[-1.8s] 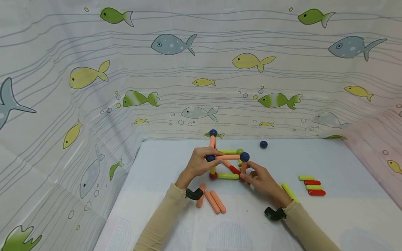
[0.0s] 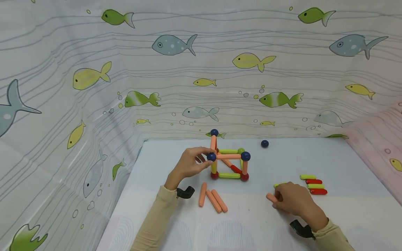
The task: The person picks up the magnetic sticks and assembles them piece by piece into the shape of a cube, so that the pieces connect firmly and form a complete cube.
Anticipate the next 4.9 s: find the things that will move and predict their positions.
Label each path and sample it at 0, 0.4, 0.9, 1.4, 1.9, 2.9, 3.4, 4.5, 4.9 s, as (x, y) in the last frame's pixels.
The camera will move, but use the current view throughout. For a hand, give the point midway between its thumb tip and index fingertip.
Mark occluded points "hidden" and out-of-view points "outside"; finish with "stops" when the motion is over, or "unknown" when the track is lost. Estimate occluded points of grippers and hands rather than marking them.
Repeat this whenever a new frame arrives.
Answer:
long peach magnetic stick: (274, 199) (247, 184) (228, 169) (223, 164) stops
short lime magnetic stick: (308, 177) (308, 177) (308, 177) (308, 177) (308, 177) (310, 178) (290, 168) (236, 175) (237, 176)
right hand: (271, 205) (244, 187) (224, 171) (220, 164) (219, 167) (306, 180) (283, 173) (230, 177) (230, 173)

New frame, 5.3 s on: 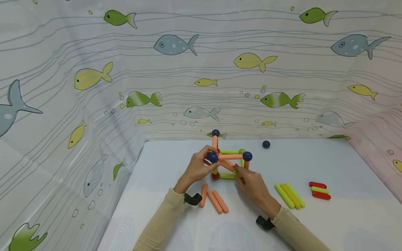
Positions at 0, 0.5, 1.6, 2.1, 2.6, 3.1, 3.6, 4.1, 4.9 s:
long peach magnetic stick: (227, 165) (227, 165) (227, 165) (227, 165) (226, 164) (223, 158) hidden hidden hidden
left hand: (215, 159) (215, 159) (215, 159) (209, 170) (208, 174) (210, 164) (214, 158) (216, 169) (222, 168)
right hand: (232, 174) (243, 174) (239, 177) (241, 179) (240, 184) (228, 187) (221, 181) (223, 182) (226, 207)

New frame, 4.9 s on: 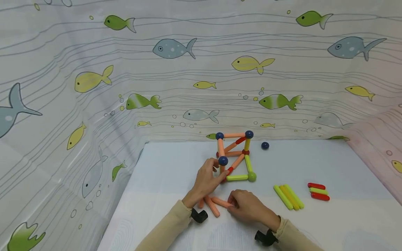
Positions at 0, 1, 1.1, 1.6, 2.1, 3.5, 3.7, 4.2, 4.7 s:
long peach magnetic stick: (221, 203) (238, 159) stops
dark blue magnetic ball: (265, 146) (265, 146) (265, 146) (265, 146) (265, 146) (265, 147) (262, 154) (252, 156) (252, 159)
left hand: (220, 170) (221, 169) (221, 169) (221, 159) (225, 161) stops
right hand: (225, 208) (241, 158) (241, 158) (238, 158) (239, 158) (260, 149) (257, 155) (247, 158) (255, 163)

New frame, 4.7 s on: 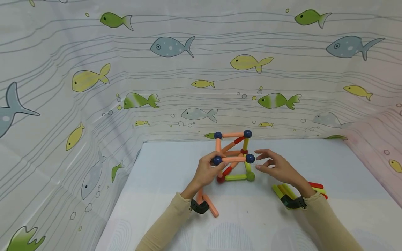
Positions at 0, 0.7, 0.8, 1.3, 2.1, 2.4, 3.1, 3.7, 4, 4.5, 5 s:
long lime magnetic stick: (279, 193) (275, 188) (271, 185) (252, 172) (250, 169) stops
short red magnetic stick: (315, 185) (315, 185) (315, 185) (315, 185) (315, 185) (315, 185) (315, 185) (309, 184) (305, 178) (235, 179) (226, 166)
left hand: (224, 161) (223, 161) (223, 161) (224, 161) (224, 161) (224, 161) (214, 160) stops
right hand: (253, 163) (269, 192) (267, 189) (248, 168) (247, 169) (247, 173) (315, 183) (310, 185) (305, 181) (236, 180) (225, 166)

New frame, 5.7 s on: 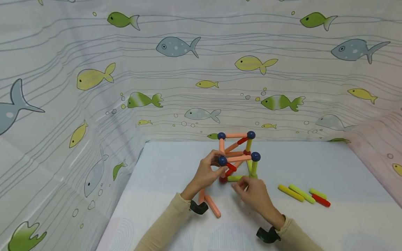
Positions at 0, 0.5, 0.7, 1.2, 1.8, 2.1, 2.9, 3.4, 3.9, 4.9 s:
long peach magnetic stick: (213, 206) (214, 205) (221, 201) (245, 178) (243, 177) (243, 176) (229, 203) (220, 211) (239, 193) (241, 175)
right hand: (229, 189) (215, 213) (224, 206) (245, 183) (242, 180) (243, 180) (230, 192) (218, 206) (232, 195) (236, 178)

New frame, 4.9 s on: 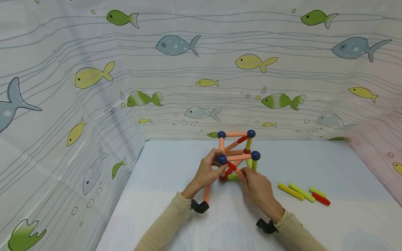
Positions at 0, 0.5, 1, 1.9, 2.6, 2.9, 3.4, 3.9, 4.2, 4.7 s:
long peach magnetic stick: (239, 158) (239, 158) (239, 158) (239, 158) (239, 158) (239, 158) (231, 155) (217, 147) stops
dark blue magnetic ball: (256, 155) (256, 155) (256, 155) (256, 155) (256, 155) (256, 155) (248, 160) (223, 159) (223, 158) (226, 158)
long lime magnetic stick: (254, 166) (254, 166) (254, 166) (254, 166) (254, 166) (254, 166) (246, 171) (222, 170) (221, 169) (224, 167)
short red magnetic stick: (232, 166) (232, 166) (232, 166) (232, 166) (232, 166) (232, 166) (223, 159) hidden hidden hidden
long peach magnetic stick: (241, 174) (240, 169) (240, 168) (244, 171) (243, 171) (243, 171) (234, 170) (217, 165) (217, 163) hidden
left hand: (223, 161) (224, 161) (223, 161) (224, 161) (220, 163) (220, 178) (211, 170) (209, 162) (207, 159) (223, 158)
right hand: (236, 177) (234, 171) (233, 170) (230, 182) (253, 172) (250, 176) (241, 183) (220, 186) (220, 183) (210, 200)

